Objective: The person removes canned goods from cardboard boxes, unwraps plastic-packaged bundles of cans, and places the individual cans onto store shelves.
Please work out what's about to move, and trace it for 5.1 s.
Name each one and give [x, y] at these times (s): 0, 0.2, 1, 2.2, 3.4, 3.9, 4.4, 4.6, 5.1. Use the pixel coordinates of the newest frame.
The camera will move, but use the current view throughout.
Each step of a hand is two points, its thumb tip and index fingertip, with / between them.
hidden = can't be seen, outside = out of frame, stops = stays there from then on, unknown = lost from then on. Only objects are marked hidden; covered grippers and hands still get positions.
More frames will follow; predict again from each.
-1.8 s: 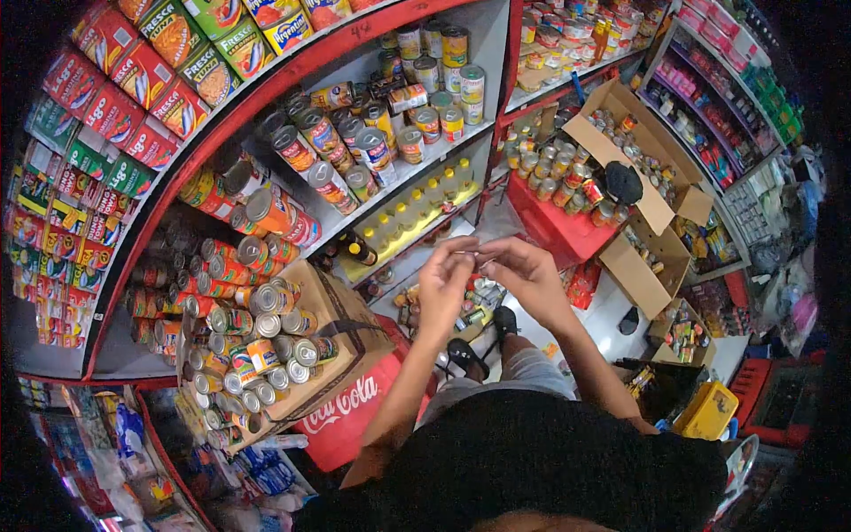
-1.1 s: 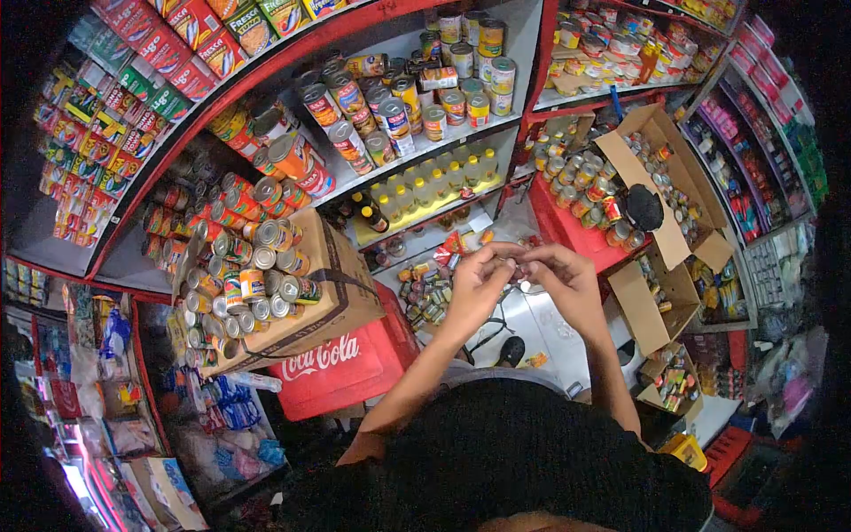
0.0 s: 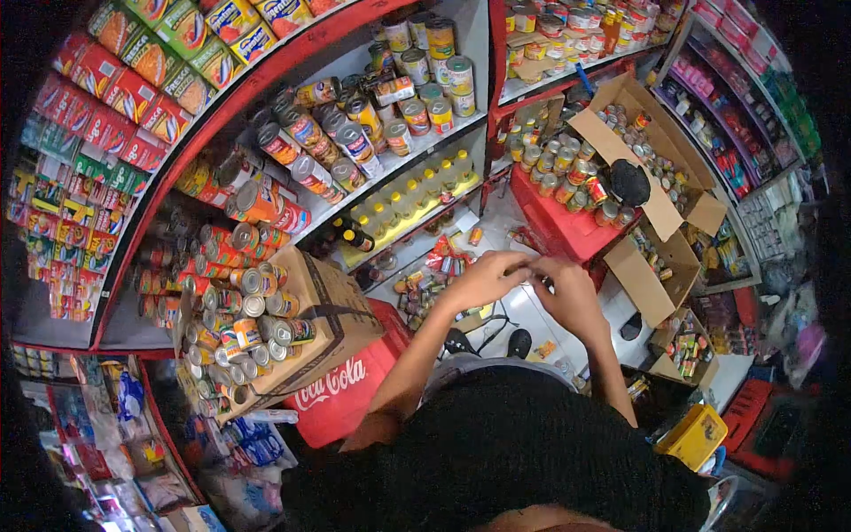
red and yellow 555 sardine can: [415, 116] [415, 116] [415, 116] [415, 116] [416, 115] [450, 114] [478, 124] [481, 133] [492, 134]
red and yellow 555 sardine can: hidden hidden hidden [406, 98] hidden hidden [410, 100] [409, 98] [461, 129]
small orange and white labeled can: [395, 90] [395, 90] [404, 88] hidden [368, 69] stops
left hand: [529, 281]/[536, 262] [495, 227]/[494, 208] [399, 91]/[400, 78] [388, 89]/[376, 76] [422, 118]/[409, 91] [442, 83]/[435, 89] [419, 103]/[406, 80] [419, 96]/[404, 79] [466, 102]/[437, 110]
right hand: [534, 283]/[532, 264] [527, 267]/[523, 246] [509, 289]/[508, 274] [487, 192]/[480, 185] [491, 190]/[482, 184] [443, 112]/[439, 101] [479, 110]/[467, 118] [485, 114]/[472, 121] [503, 123]/[474, 115]

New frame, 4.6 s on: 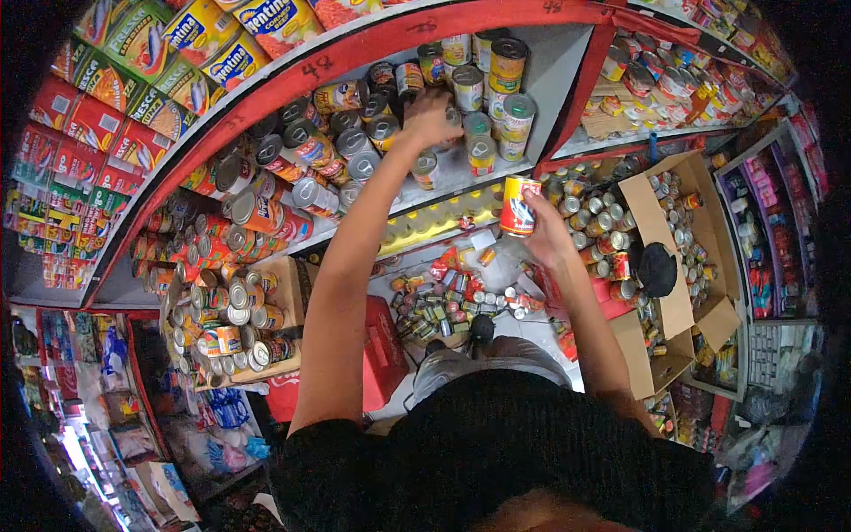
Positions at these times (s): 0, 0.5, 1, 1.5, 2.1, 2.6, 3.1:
red and yellow 555 sardine can: [519, 206] [530, 216] [551, 241] [566, 212] [517, 262] [322, 400] [260, 411]
red and yellow 555 sardine can: [451, 125] [497, 200] [517, 233] [526, 203] [458, 254] [288, 381] [240, 399]
red and yellow 555 sardine can: [481, 154] [482, 154] [483, 155] [478, 151] [368, 249] [227, 404] [202, 426]
left hand: [462, 130]/[450, 100] [512, 176]/[476, 166] [487, 170]/[489, 136] [450, 125]/[474, 114] [311, 224]/[364, 219] [193, 392]/[212, 388] [173, 418]/[183, 407]
right hand: [531, 191]/[513, 189] [548, 216]/[518, 185] [572, 229]/[542, 215] [589, 193]/[547, 181] [561, 230]/[491, 227] [332, 401]/[288, 380] [251, 423]/[242, 395]

